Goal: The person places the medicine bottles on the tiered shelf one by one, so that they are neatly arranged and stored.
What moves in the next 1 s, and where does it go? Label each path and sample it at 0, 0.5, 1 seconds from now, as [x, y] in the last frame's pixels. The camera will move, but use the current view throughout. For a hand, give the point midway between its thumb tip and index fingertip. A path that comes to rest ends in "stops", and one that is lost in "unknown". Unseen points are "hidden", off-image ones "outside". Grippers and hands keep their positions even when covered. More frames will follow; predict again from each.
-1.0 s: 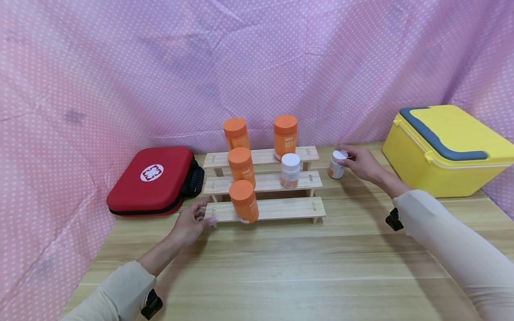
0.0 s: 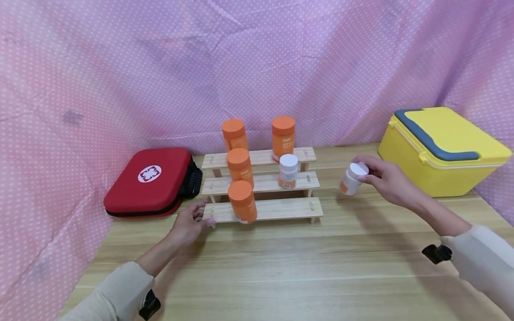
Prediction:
small white medicine bottle: [353, 179] [333, 191] [297, 201]
right hand: [355, 170] [334, 183] [294, 193]

